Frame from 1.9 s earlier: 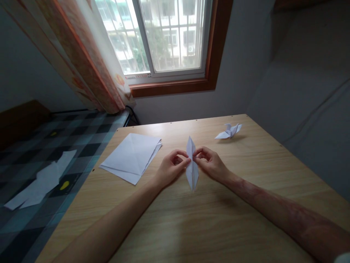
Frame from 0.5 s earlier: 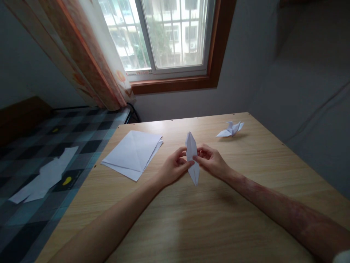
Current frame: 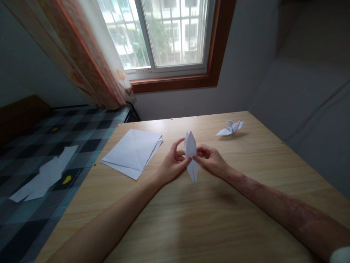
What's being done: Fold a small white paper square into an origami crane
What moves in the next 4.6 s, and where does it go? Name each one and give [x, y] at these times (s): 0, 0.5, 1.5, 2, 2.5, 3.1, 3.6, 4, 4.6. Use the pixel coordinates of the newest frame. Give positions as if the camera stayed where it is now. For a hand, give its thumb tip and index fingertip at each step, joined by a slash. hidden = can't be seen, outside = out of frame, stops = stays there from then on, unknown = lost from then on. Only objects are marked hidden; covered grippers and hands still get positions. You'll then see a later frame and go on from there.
partly folded white origami paper: [191, 156] [192, 156] [188, 167] [189, 163] [187, 165] [189, 164] stops
left hand: [193, 159]/[186, 140] [195, 161]/[196, 160] [189, 168]/[190, 165] [183, 156]/[184, 158] [184, 159]/[186, 160] [186, 169]/[186, 165] [184, 164]/[184, 165] [186, 162]/[186, 165] [189, 158]/[185, 161]
right hand: [191, 158]/[192, 155] [191, 158]/[190, 155] [195, 154]/[198, 148] [197, 164]/[197, 167] [194, 172]/[190, 167] [197, 169]/[190, 165] [195, 168]/[189, 164] [194, 161]/[194, 166] [193, 159]/[195, 159]

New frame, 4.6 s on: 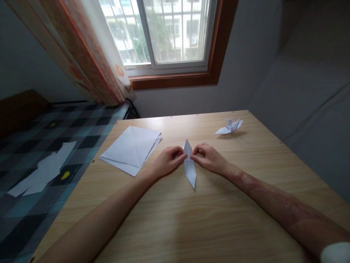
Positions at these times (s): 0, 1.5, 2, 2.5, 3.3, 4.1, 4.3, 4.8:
partly folded white origami paper: [189, 164] [187, 161] [189, 161] [190, 158] [190, 154] [187, 157] [187, 155] [190, 162]
left hand: [187, 156]/[183, 159] [186, 157]/[188, 153] [189, 161]/[187, 159] [190, 159]/[188, 159] [188, 156]/[183, 157] [188, 154]/[185, 157] [187, 153]/[184, 156] [191, 156]/[189, 157]
right hand: [191, 157]/[193, 157] [192, 156]/[189, 145] [194, 156]/[194, 155] [192, 155]/[193, 155] [196, 150]/[199, 140] [195, 150]/[197, 135] [193, 151]/[191, 148] [193, 151]/[193, 159]

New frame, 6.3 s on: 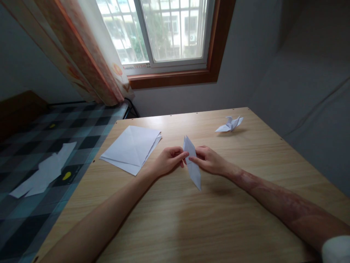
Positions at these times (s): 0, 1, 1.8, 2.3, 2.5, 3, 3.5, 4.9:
partly folded white origami paper: [192, 163] [193, 163] [192, 163] [190, 168] [191, 169] [192, 173] [192, 176] [192, 176]
left hand: [190, 154]/[185, 162] [193, 161]/[188, 166] [193, 163]/[193, 168] [191, 160]/[190, 165] [191, 156]/[186, 165] [190, 155]/[184, 165] [189, 153]/[186, 162] [188, 153]/[184, 153]
right hand: [188, 159]/[195, 163] [191, 152]/[195, 164] [191, 154]/[199, 169] [191, 157]/[198, 167] [192, 155]/[200, 167] [191, 155]/[196, 166] [190, 156]/[197, 167] [190, 157]/[198, 167]

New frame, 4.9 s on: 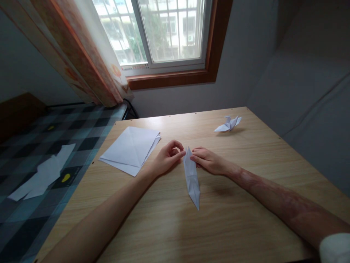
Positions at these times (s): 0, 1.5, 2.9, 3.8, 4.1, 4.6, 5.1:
partly folded white origami paper: [191, 176] [194, 179] [191, 161] [190, 153] [191, 159] [190, 158] [188, 151]
left hand: [187, 154]/[184, 153] [190, 158]/[186, 162] [188, 151]/[183, 155] [185, 158]/[189, 158] [182, 158]/[188, 155] [184, 162]/[189, 157] [187, 161]/[186, 163]
right hand: [189, 157]/[198, 167] [189, 159]/[197, 166] [188, 158]/[191, 160] [191, 157]/[193, 157] [198, 157]/[189, 159] [194, 158]/[190, 158] [193, 160]/[195, 163]

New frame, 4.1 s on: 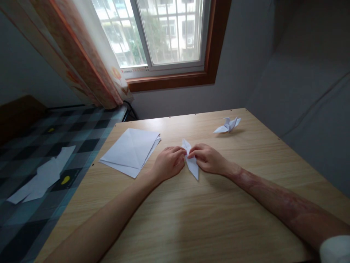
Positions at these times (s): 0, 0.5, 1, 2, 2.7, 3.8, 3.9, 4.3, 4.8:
partly folded white origami paper: [191, 160] [190, 160] [188, 153] [188, 154] [188, 154] [191, 156] [190, 156] [190, 156] [187, 158]
left hand: [182, 159]/[188, 156] [184, 163]/[189, 158] [187, 162]/[187, 164] [188, 157]/[185, 163] [186, 157]/[185, 157] [186, 161]/[189, 161] [190, 166]/[189, 162] [192, 166]/[188, 165] [185, 163]/[184, 162]
right hand: [198, 158]/[189, 160] [194, 159]/[190, 159] [193, 161]/[195, 165] [191, 157]/[196, 160] [192, 157]/[195, 159] [193, 154]/[193, 147] [193, 153]/[194, 145] [197, 152]/[193, 150] [194, 154]/[189, 154]

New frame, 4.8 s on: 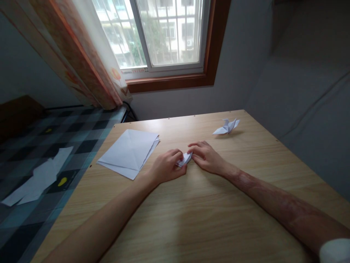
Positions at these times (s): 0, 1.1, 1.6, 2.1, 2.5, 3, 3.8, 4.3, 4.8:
partly folded white origami paper: [185, 159] [185, 156] [187, 155] [188, 157] [189, 161] [191, 164] [191, 159] [192, 158] [192, 163]
left hand: [184, 165]/[183, 164] [186, 160]/[183, 156] [187, 162]/[188, 156] [188, 162]/[188, 158] [187, 161]/[187, 160] [187, 159]/[186, 162] [187, 158]/[185, 163] [187, 160]/[187, 163] [184, 156]/[184, 162]
right hand: [193, 156]/[188, 155] [190, 157]/[192, 159] [190, 162]/[186, 161] [191, 162]/[187, 162] [190, 160]/[190, 161] stops

